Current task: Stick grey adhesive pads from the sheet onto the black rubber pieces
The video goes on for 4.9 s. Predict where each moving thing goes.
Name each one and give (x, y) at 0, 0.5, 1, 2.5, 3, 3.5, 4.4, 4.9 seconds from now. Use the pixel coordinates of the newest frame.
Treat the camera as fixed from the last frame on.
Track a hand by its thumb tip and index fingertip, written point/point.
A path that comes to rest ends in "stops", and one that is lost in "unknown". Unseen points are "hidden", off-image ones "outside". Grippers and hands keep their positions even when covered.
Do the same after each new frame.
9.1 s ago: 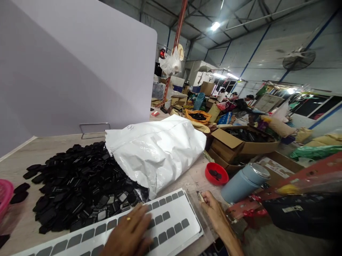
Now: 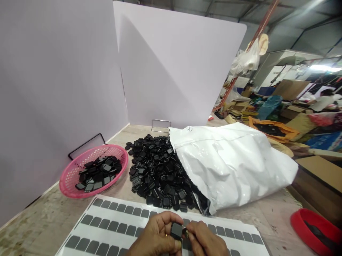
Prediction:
partly used sheet of grey adhesive pads: (158, 231) (158, 231) (158, 231) (187, 230) (175, 231) (162, 233) (193, 231) (194, 231)
left hand: (181, 250)/(181, 224) (180, 252)/(181, 226) (186, 230)/(180, 230) outside/(255, 247) unknown

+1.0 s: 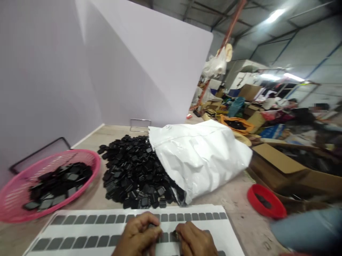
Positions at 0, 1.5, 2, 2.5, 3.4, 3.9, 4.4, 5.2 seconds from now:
partly used sheet of grey adhesive pads: (134, 233) (166, 225) (154, 229) (140, 234) (172, 225) (173, 224) stops
left hand: (162, 225)/(158, 227) (217, 237)/(223, 225) unknown

